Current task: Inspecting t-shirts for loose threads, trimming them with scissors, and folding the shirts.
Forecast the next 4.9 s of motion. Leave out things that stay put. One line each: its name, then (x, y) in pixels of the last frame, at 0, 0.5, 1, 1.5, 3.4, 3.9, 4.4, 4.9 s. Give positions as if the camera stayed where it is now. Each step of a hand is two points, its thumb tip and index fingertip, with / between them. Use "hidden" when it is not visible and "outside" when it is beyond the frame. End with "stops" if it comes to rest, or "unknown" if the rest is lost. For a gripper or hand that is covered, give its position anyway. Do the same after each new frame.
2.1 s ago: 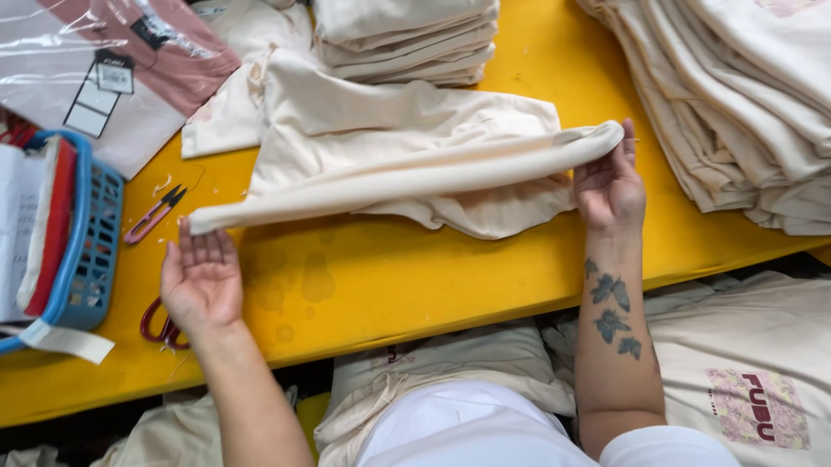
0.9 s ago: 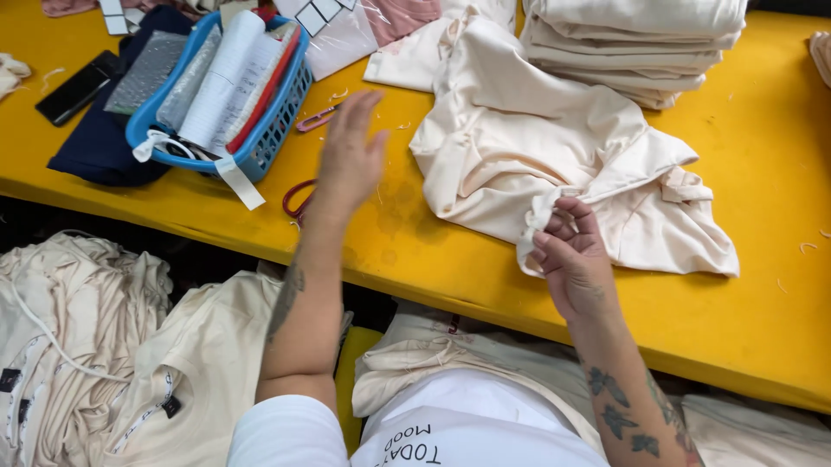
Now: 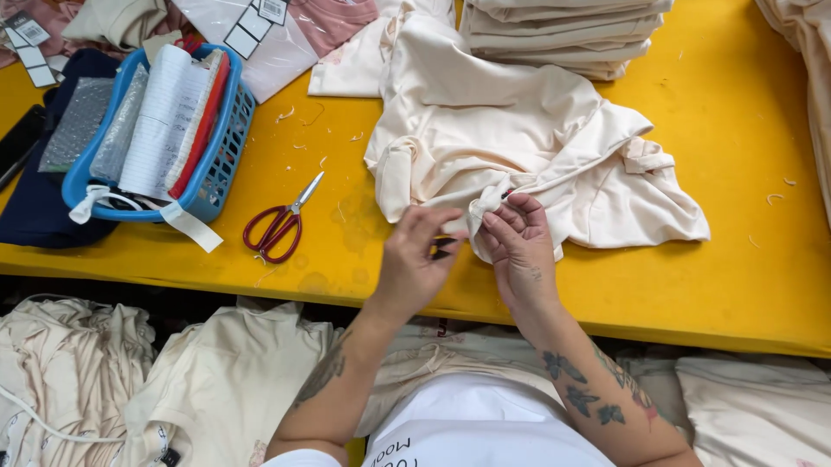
cream t-shirt: (513, 149) (513, 138) (511, 140) (509, 137) hidden (491, 197) (495, 208) (497, 195)
pink thread snips: (435, 248) (440, 216) (456, 219) (472, 221) (267, 173) stops
left hand: (459, 229)/(454, 206) (457, 224)/(447, 184) (468, 225)/(479, 201) (470, 225)/(481, 200) unknown

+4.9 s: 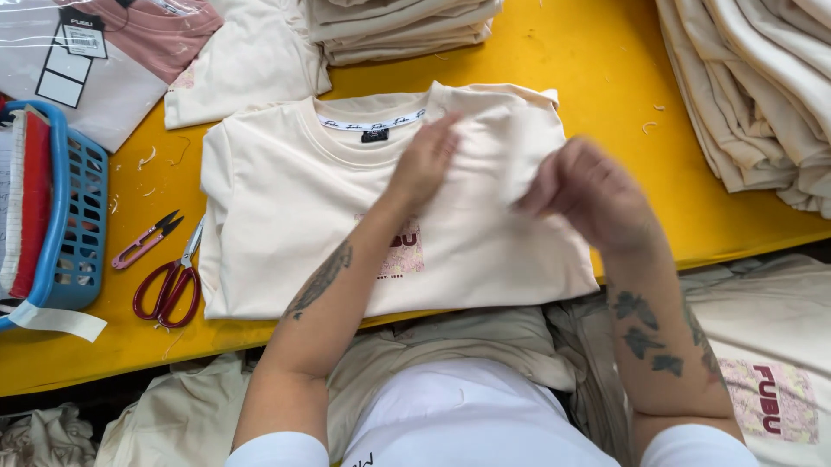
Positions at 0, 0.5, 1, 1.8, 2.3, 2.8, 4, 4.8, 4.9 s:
cream t-shirt: (396, 208) (388, 206) (383, 211) (380, 218) (409, 190) (422, 175) (401, 183) (417, 193) (417, 195)
left hand: (457, 133)/(460, 111) (405, 279)/(409, 245) (364, 278)/(365, 268) (350, 292)/(344, 286) (284, 202)/(276, 163) (249, 164)/(240, 150) (322, 189)/(333, 175) (372, 167)/(370, 149) (364, 152)/(366, 149)
right hand: (575, 164)/(563, 176) (444, 187)/(428, 169) (434, 257)/(453, 215) (430, 284)/(416, 259) (366, 198)/(355, 164) (340, 198)/(342, 133) (392, 245)/(397, 191) (392, 273)/(402, 268) (410, 272)/(413, 273)

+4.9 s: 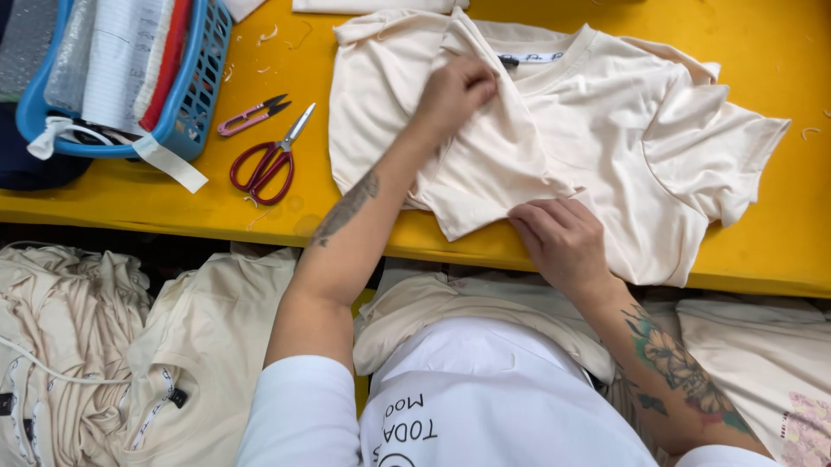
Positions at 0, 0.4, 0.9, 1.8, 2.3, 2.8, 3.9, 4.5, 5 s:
pink thread snips: (253, 115) (253, 115) (253, 115) (277, 107) (435, 237) stops
left hand: (490, 83)/(491, 80) (341, 256)/(346, 249) (330, 203)/(332, 186) (284, 120)/(297, 103) (438, 242)/(445, 221) (439, 248)/(448, 226) (431, 248)/(443, 222) stops
right hand: (514, 212)/(517, 215) (486, 282)/(488, 271) (467, 292)/(472, 297) (463, 278)/(484, 246) (473, 252)/(481, 255) (469, 257)/(475, 261) (474, 234)/(467, 247) stops

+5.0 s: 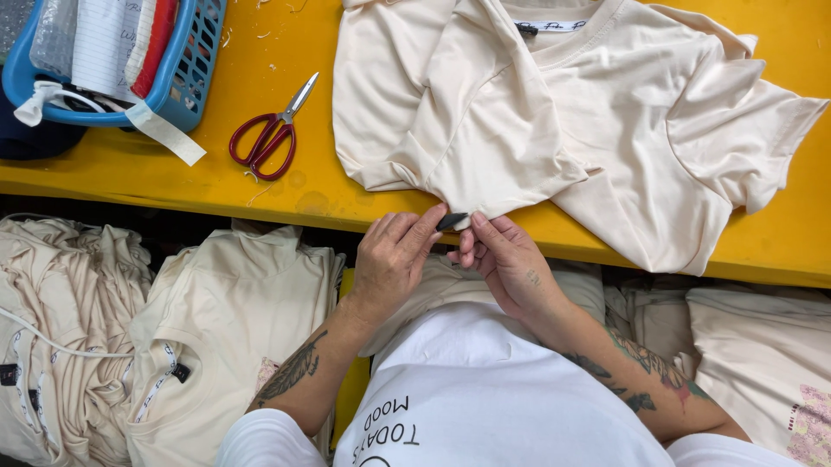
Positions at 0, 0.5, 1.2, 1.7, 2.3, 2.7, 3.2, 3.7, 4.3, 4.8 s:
cream t-shirt: (564, 110) (562, 112) (562, 112) (562, 112) (561, 113) (562, 118) (567, 120) (561, 119) (541, 123) (521, 129)
pink thread snips: (441, 224) (439, 222) (437, 219) (436, 219) (444, 253) (469, 215) (503, 184) (433, 222) (358, 173) (314, 167)
left hand: (438, 233)/(446, 204) (434, 229)/(443, 202) (432, 228)/(439, 198) (429, 228)/(438, 200) (446, 237)/(454, 224) (476, 232)/(479, 191) (505, 193)/(514, 167) (456, 220)/(456, 199) (390, 156)/(392, 145) (313, 135)/(318, 123)
right hand: (477, 215)/(468, 228) (478, 214)/(469, 228) (477, 215)/(468, 228) (476, 215)/(469, 228) (477, 219)/(466, 229) (577, 176)/(566, 193) (552, 187)/(549, 209) (552, 183)/(565, 147) (482, 142)/(491, 109) (471, 99)/(454, 85)

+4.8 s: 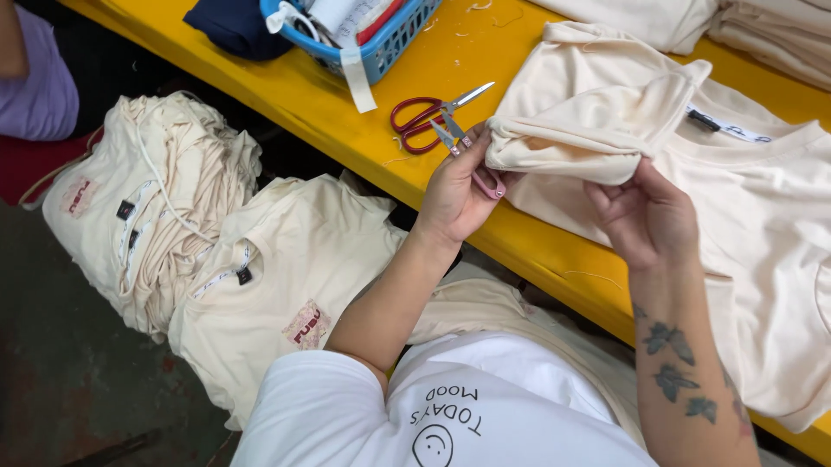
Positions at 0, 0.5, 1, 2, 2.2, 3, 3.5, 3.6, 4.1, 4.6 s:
cream t-shirt: (675, 208) (697, 206) (708, 211) (712, 205) (713, 206) (708, 206) (717, 199) (717, 199) (678, 202) (703, 198)
pink thread snips: (470, 158) (474, 164) (484, 169) (509, 180) (510, 179) (512, 180) (494, 125) (491, 115) (475, 65) (475, 65)
left hand: (485, 132)/(494, 124) (493, 137)/(495, 129) (501, 159)/(497, 143) (524, 186)/(528, 160) (526, 186)/(530, 154) (527, 186)/(532, 154) (445, 75)/(438, 18) (474, 48)/outside (644, 55)/(649, 31) (647, 27)/outside
right hand: (638, 162)/(626, 143) (631, 157)/(598, 155) (576, 169)/(569, 165) (561, 172)/(549, 169) (564, 169)/(552, 166) (552, 179)/(552, 166) (715, 174)/(710, 158) (806, 143)/(803, 141) outside outside

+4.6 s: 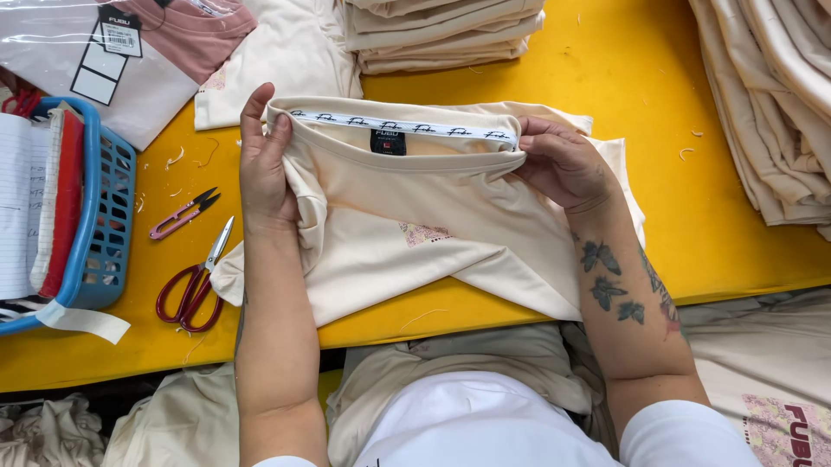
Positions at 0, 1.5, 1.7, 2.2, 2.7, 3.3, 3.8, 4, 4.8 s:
cream t-shirt: (428, 208) (442, 173) (431, 166) (435, 161) (413, 149) (418, 125) (401, 135) (398, 129) (408, 121)
right hand: (521, 145)/(510, 146) (753, 50)/(765, 15) (682, 159)/(671, 138) (632, 116)/(652, 115) (673, 80)/(652, 75) (672, 81)/(636, 83) (702, 89)/(666, 101) (695, 88)/(664, 99) (643, 136)/(635, 96)

